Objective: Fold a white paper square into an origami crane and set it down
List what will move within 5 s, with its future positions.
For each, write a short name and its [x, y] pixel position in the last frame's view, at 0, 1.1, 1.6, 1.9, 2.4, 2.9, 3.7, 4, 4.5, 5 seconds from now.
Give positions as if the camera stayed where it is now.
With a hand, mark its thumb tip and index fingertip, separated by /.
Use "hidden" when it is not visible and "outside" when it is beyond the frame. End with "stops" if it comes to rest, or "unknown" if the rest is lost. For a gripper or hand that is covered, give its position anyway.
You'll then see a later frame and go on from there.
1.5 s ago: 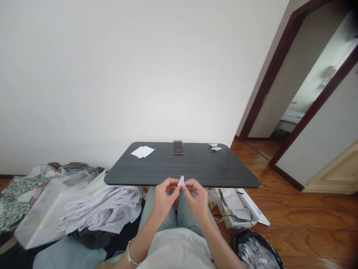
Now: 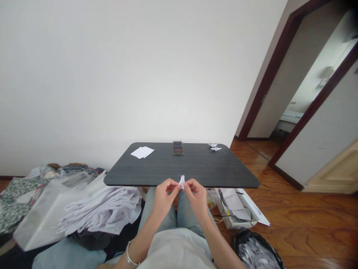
left hand: [181, 185]/[180, 190] [179, 189]/[178, 192] [179, 189]/[176, 194] [180, 188]/[177, 189] [180, 186]/[172, 188] [181, 185]/[178, 185] [180, 180]/[177, 188] [175, 178]/[177, 187] [182, 185]/[181, 185] [184, 188]/[186, 187]
right hand: [185, 184]/[183, 189] [183, 188]/[183, 191] [184, 190]/[184, 194] [184, 188]/[187, 189] [182, 186]/[183, 185] [180, 188]/[182, 190] [179, 189]/[181, 191] [180, 188]/[181, 190] [183, 186]/[184, 192] [187, 185]/[187, 186]

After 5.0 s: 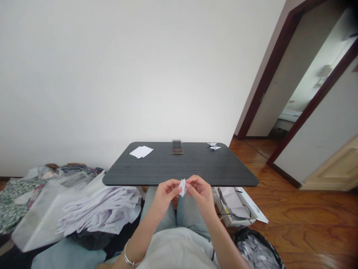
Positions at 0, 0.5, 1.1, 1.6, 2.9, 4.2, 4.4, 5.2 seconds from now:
right hand: [187, 184]/[187, 185] [185, 186]/[186, 185] [184, 187]/[185, 191] [186, 188]/[187, 189] [191, 190]/[188, 193] [189, 188]/[186, 193] [189, 187]/[187, 192] [187, 189]/[183, 191]

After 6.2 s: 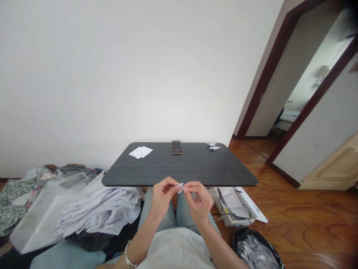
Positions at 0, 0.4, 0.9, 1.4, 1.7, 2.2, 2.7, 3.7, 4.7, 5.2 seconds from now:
white origami paper crane: [180, 188] [180, 188] [180, 187] [179, 187] [179, 186] [179, 187] [179, 186] [179, 186] [179, 184] [178, 181]
left hand: [181, 187]/[179, 188] [181, 187]/[179, 189] [181, 186]/[178, 187] [180, 185]/[177, 187] [180, 184]/[178, 185] [182, 184]/[179, 187] [181, 184]/[179, 187] [181, 184]/[179, 186] [180, 184]/[178, 182] [179, 184]/[174, 182]
right hand: [186, 189]/[184, 192] [186, 189]/[188, 190] [183, 188]/[183, 189] [185, 187]/[184, 190] [186, 185]/[184, 185] [184, 184]/[184, 186] [183, 184]/[182, 187] [182, 184]/[182, 187] [186, 180]/[184, 184] [182, 185]/[183, 184]

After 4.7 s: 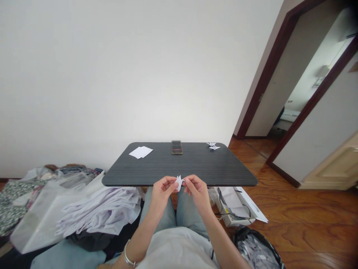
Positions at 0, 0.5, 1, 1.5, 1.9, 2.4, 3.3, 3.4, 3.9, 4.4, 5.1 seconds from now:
right hand: [186, 180]/[183, 183] [181, 185]/[182, 183] [181, 184]/[182, 184] [181, 186]/[183, 185] [182, 187]/[183, 188] [182, 186]/[183, 188] [181, 185]/[181, 190] [181, 185]/[181, 190] [183, 181]/[181, 186] [180, 183]/[181, 183] [181, 183]/[183, 183]

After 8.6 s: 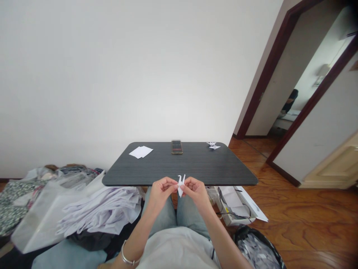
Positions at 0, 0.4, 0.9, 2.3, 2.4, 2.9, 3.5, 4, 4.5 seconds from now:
left hand: [179, 186]/[177, 186] [179, 186]/[178, 186] [179, 186]/[178, 185] [179, 184]/[176, 192] [180, 184]/[176, 192] [179, 184]/[175, 192] stops
right hand: [180, 185]/[183, 187] [182, 184]/[183, 185] [183, 183]/[182, 183] [184, 183]/[186, 191] [184, 184]/[186, 191] [185, 183]/[188, 192] [185, 183]/[190, 192] stops

